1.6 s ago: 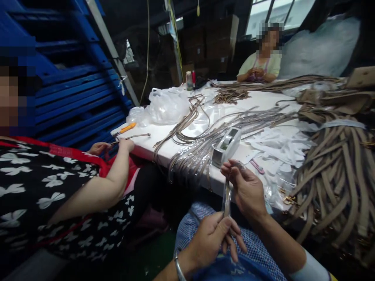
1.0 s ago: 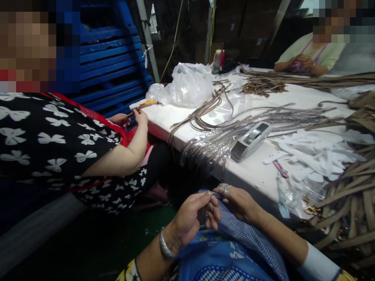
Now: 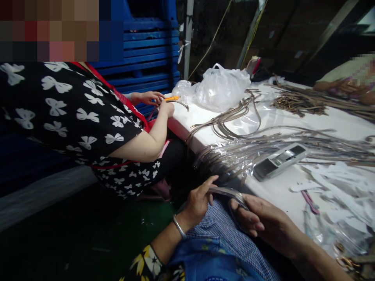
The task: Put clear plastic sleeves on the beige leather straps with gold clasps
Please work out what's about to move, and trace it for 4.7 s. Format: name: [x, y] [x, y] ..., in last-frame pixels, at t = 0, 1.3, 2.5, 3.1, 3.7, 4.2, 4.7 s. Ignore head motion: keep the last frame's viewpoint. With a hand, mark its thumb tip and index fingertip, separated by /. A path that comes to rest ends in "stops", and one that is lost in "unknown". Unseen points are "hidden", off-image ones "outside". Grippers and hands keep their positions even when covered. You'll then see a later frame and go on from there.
beige strap in clear sleeve: [230, 194] [237, 192] [265, 179] [226, 204] [272, 188] [243, 210] [246, 230]
left hand: [210, 191]/[216, 178] [229, 208]/[233, 200] [236, 203]/[242, 220] [208, 193]/[210, 192] [248, 222]/[247, 225] [240, 211]/[243, 232] [224, 215]/[237, 210]
right hand: [244, 197]/[232, 207] [252, 194]/[238, 198] [279, 179]/[273, 159] [240, 218]/[240, 228] [284, 194]/[273, 175] [246, 222]/[235, 212] [259, 238]/[261, 253]

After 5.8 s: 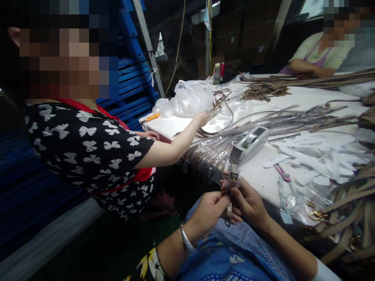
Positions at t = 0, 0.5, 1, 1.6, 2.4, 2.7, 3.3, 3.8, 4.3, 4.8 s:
beige strap in clear sleeve: [232, 180] [234, 183] [239, 187] [246, 188] [258, 180] [257, 175] [252, 171] [253, 168] [252, 163] [250, 163]
white paper strip: hidden hidden hidden hidden hidden hidden hidden hidden [293, 154] [315, 185]
left hand: [233, 195]/[238, 208] [234, 197]/[233, 213] [232, 197]/[236, 185] [240, 200]/[248, 190] [263, 187]/[263, 185] [260, 183]/[260, 184] [253, 180]/[255, 178] [253, 177]/[254, 176] [254, 171]/[253, 170] [253, 170]/[252, 169]
right hand: [233, 187]/[225, 177] [236, 189]/[228, 179] [244, 190]/[233, 180] [249, 192]/[239, 181] [263, 192]/[258, 181] [270, 199]/[263, 184] [286, 155]/[281, 156] [295, 153]/[293, 153] [299, 157]/[281, 158] [320, 195]/[306, 184]

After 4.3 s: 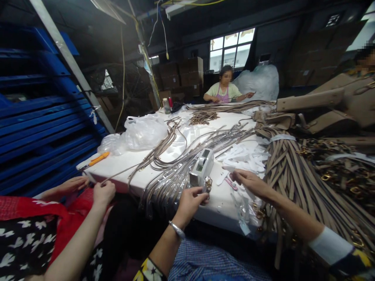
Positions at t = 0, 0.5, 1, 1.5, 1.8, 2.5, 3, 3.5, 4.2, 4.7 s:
beige strap in clear sleeve: [207, 186] [205, 187] [209, 185] [220, 189] [221, 194] [220, 192] stops
white paper strip: [230, 169] [246, 196] [225, 197] [230, 215] [225, 214] [226, 216] [227, 215] [222, 199] [220, 201] [219, 201]
left hand: [210, 194]/[210, 192] [209, 194]/[208, 193] [213, 195]/[212, 195] [219, 200]/[221, 199] [217, 203]/[220, 199] [218, 202]/[221, 197] [221, 205]/[224, 199] [217, 203]/[217, 195] stops
right hand: [233, 172]/[225, 174] [252, 202]/[240, 198] [227, 201]/[226, 206] [219, 200]/[216, 201] [220, 206]/[215, 202] [220, 204]/[217, 198] [230, 215]/[229, 213] [224, 202]/[222, 204] [222, 200]/[222, 206] [221, 200]/[221, 205]

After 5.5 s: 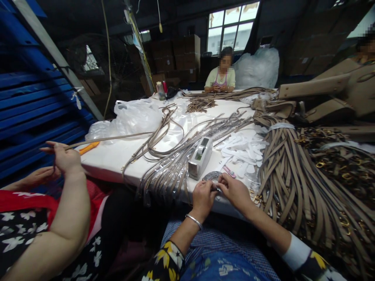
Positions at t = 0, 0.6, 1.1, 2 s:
left hand: [215, 191]/[215, 190] [213, 190]/[215, 190] [215, 193]/[222, 183] [218, 187]/[221, 185]
right hand: [219, 184]/[219, 184] [216, 181]/[214, 182] [216, 174]/[215, 177] [219, 175]/[218, 179]

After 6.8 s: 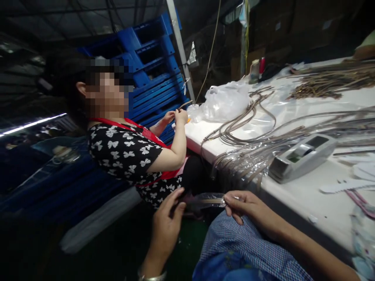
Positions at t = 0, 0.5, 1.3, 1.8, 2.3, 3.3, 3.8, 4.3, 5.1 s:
beige strap in clear sleeve: [205, 201] [225, 186] [229, 201] [231, 199] [244, 199] [227, 209] [234, 216] [231, 228] [242, 219]
left hand: [183, 203]/[184, 194] [223, 193]/[226, 194] [221, 204]/[226, 210] [229, 207]/[233, 199] [236, 214]/[246, 228] [217, 205]/[220, 204] [227, 223]/[233, 214] [216, 226]/[226, 227] [233, 216]/[233, 229]
right hand: [225, 196]/[228, 215] [222, 217]/[218, 209] [240, 204]/[231, 193] [237, 202]/[238, 218] [252, 182]/[245, 174] [237, 212]/[229, 211] [242, 212]/[233, 216] [241, 239]/[231, 223] [257, 216]/[245, 212]

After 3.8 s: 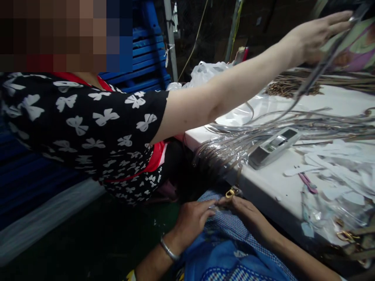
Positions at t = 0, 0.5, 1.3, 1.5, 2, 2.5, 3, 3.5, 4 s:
beige strap in clear sleeve: [221, 205] [219, 218] [231, 208] [232, 212] [232, 212] [247, 193] [222, 195] [224, 204] [251, 181]
left hand: [214, 212]/[220, 202] [205, 218]/[214, 217] [224, 207]/[222, 218] [222, 210]/[221, 214] [227, 220]/[228, 199] [238, 214]/[244, 225] [212, 189]/[213, 196] [214, 197]/[222, 196] [236, 211]/[242, 221]
right hand: [231, 201]/[220, 205] [229, 227]/[218, 212] [247, 205]/[232, 199] [247, 213]/[239, 225] [252, 222]/[245, 239] unknown

